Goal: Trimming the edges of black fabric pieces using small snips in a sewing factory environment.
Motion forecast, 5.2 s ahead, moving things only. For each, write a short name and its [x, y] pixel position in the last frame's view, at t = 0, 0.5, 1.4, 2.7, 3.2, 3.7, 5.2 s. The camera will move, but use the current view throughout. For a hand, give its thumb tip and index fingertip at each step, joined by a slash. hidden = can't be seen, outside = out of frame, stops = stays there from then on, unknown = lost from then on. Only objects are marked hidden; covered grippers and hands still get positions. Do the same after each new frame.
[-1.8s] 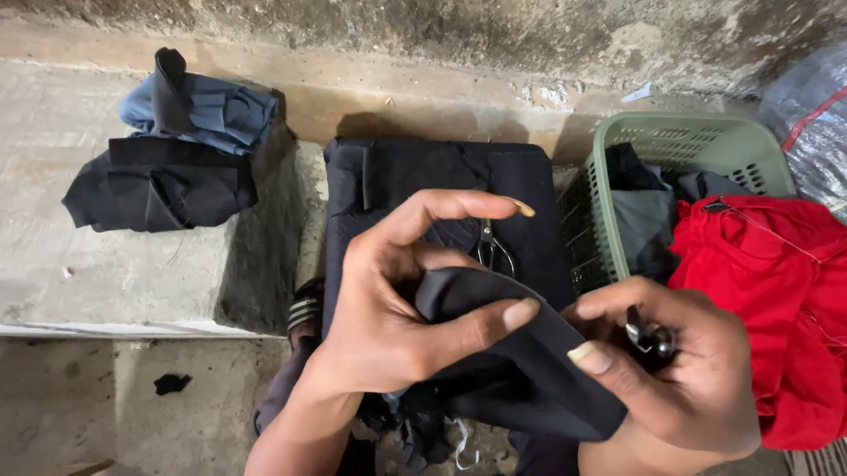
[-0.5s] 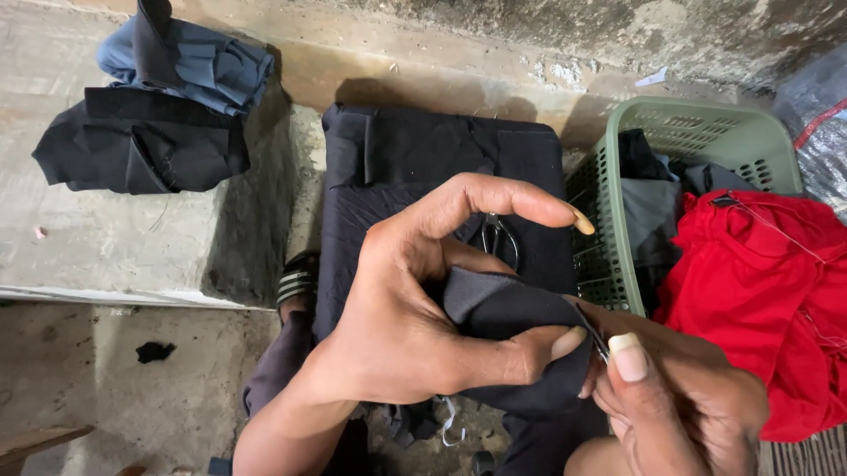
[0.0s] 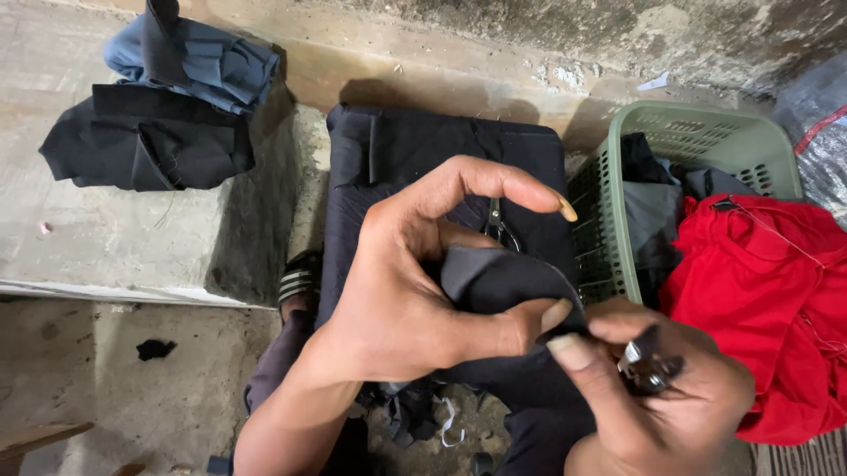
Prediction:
black fabric piece: [519, 294] [518, 296] [511, 292] [503, 287] [506, 286] stops
small black thread snips: [647, 362] [621, 347] [583, 347] [576, 340] [576, 341] [574, 337] [576, 327]
left hand: [558, 308]/[547, 212] [566, 319]/[556, 217] [541, 319]/[515, 226] [543, 313]/[503, 219] [545, 310]/[495, 221] [545, 310]/[492, 227] [553, 310]/[492, 227]
right hand: [565, 339]/[596, 329] [691, 333]/[583, 304] [608, 332]/[619, 399] [592, 324]/[616, 396] [595, 324]/[613, 400] [592, 321]/[604, 394] [594, 322]/[601, 389]

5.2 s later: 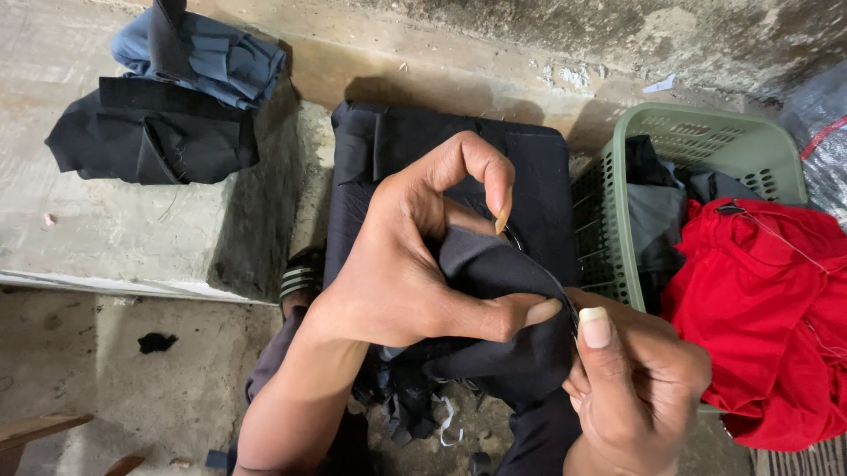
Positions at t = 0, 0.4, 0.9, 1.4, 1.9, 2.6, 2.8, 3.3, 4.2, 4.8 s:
black fabric piece: [510, 280] [509, 282] [510, 283] [512, 284] [512, 285] [510, 287] [510, 287] [512, 283] [505, 312] [516, 311]
small black thread snips: [574, 324] [572, 321] [571, 316] hidden hidden hidden hidden [576, 311] [676, 294] [662, 305]
left hand: [550, 305]/[491, 221] [552, 307]/[500, 224] [551, 311]/[499, 225] [560, 312]/[509, 230] [558, 315]/[511, 229] [559, 319]/[516, 231] [558, 317]/[514, 232] [557, 311]/[515, 228] [517, 260]/[517, 247] [528, 239]/[503, 152]
right hand: [592, 319]/[598, 387] [589, 313]/[605, 387] [586, 311]/[597, 388] [588, 310]/[596, 385] [585, 305]/[596, 383] [584, 308]/[590, 383] [582, 305]/[594, 378] [598, 303]/[545, 307] [615, 279]/[612, 284] [602, 290]/[601, 303]

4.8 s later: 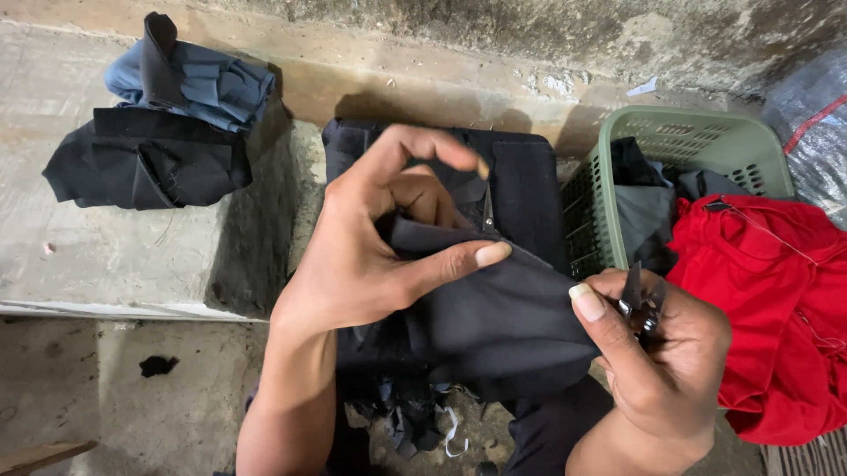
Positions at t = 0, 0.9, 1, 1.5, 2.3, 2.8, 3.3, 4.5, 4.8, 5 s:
black fabric piece: [496, 320] [490, 343] [494, 339] [498, 345] stops
small black thread snips: [639, 307] [611, 328] [618, 326] [587, 317] [548, 326] [543, 324] [542, 323] [540, 316] [538, 312] [547, 317]
left hand: [501, 250]/[471, 170] [517, 300]/[511, 263] [519, 297]/[514, 251] [519, 299]/[496, 291] [514, 303]/[501, 294] [513, 306]/[525, 226] [514, 308]/[517, 274] [518, 306]/[502, 291] [518, 306]/[501, 295] [521, 301]/[518, 274]
right hand: [581, 295]/[582, 307] [552, 312]/[553, 313] [556, 312]/[561, 314] [596, 330]/[549, 304] [569, 328]/[617, 369] [564, 325]/[614, 367] [563, 326]/[604, 367] [558, 319]/[611, 365] [555, 318]/[599, 369] [565, 320]/[620, 366]

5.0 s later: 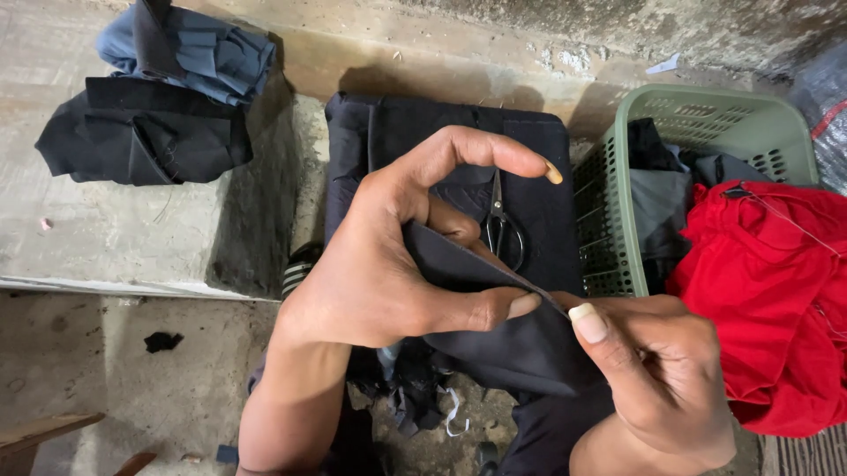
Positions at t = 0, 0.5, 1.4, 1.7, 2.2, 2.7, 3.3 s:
black fabric piece: [516, 346] [523, 340] [516, 337] [512, 334] [526, 333] [519, 319] [537, 313]
small black thread snips: [561, 311] [562, 309] [587, 310] [651, 325] [699, 306] [673, 315] [727, 268]
left hand: [538, 296]/[536, 266] [545, 298]/[542, 263] [536, 296]/[540, 186] [545, 293]/[535, 206] [546, 301]/[550, 192] [537, 284]/[541, 205] [553, 257]/[455, 252]
right hand: [582, 315]/[639, 365] [584, 317]/[635, 369] [604, 336]/[594, 306] [578, 311]/[585, 302] [646, 285]/[621, 289] [595, 282]/[600, 284] [685, 222]/[655, 254]

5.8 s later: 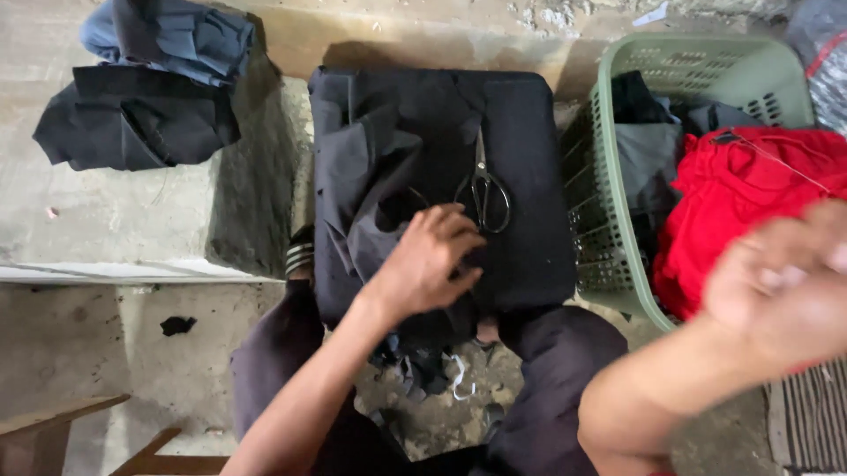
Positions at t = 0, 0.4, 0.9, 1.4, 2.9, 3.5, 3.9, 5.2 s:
black fabric piece: [371, 178] [388, 244] [388, 244] [388, 244] [368, 251] [447, 320] [427, 283] [453, 305]
small black thread snips: hidden hidden [702, 261] [567, 333] [434, 220] [572, 344] [572, 266] [592, 215]
left hand: [477, 273]/[481, 242] [519, 325]/[513, 323] [537, 321]/[538, 317] [528, 401]/[530, 393] [313, 330]/[278, 292] [368, 254]/[361, 264] [375, 171]/[358, 214] [473, 239]/[422, 233]
right hand: outside outside [636, 275]/[631, 253] [537, 334]/[532, 352] [398, 231]/[406, 220] [513, 328]/[539, 352] [545, 290]/[548, 286] [497, 201]/[495, 202]

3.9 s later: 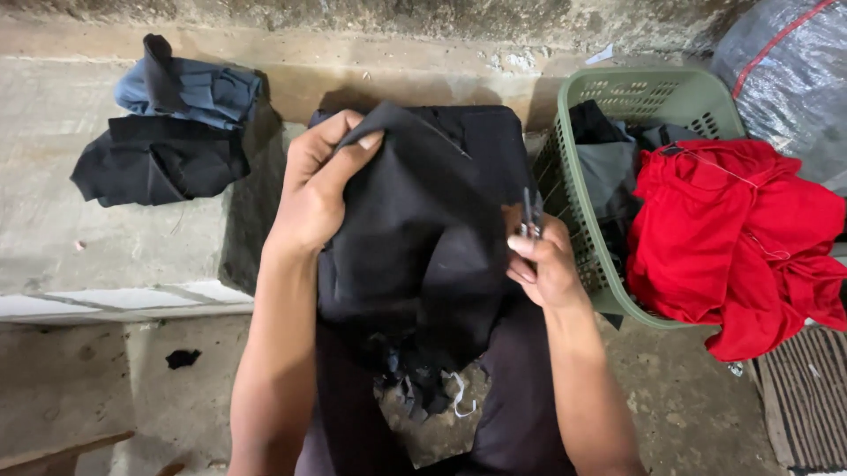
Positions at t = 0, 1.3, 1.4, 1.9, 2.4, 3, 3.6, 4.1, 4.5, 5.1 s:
black fabric piece: [417, 231] [435, 227] [431, 226] [418, 219] [420, 230] [410, 233] [416, 219] [418, 223] [427, 224] [400, 223]
small black thread snips: [531, 221] [528, 157] [530, 157] [522, 173] [531, 174] [526, 182] [518, 168] [526, 175] [526, 165] [459, 179]
left hand: [375, 133]/[364, 163] [444, 170]/[409, 166] [444, 168]/[425, 160] [419, 142]/[369, 164] [429, 168]/[431, 153] [426, 176]/[415, 145] [410, 130]/[411, 145] [430, 152]/[430, 163] [420, 142]/[416, 143] [406, 133]/[405, 160]
right hand: [511, 241]/[514, 241] [463, 154]/[462, 158] [472, 143]/[463, 158] [454, 194]/[460, 177] [468, 187]/[481, 186] [460, 209]/[481, 199] [449, 195]/[479, 190] [456, 205]/[486, 198] [460, 191]/[488, 185] [428, 203]/[463, 201]

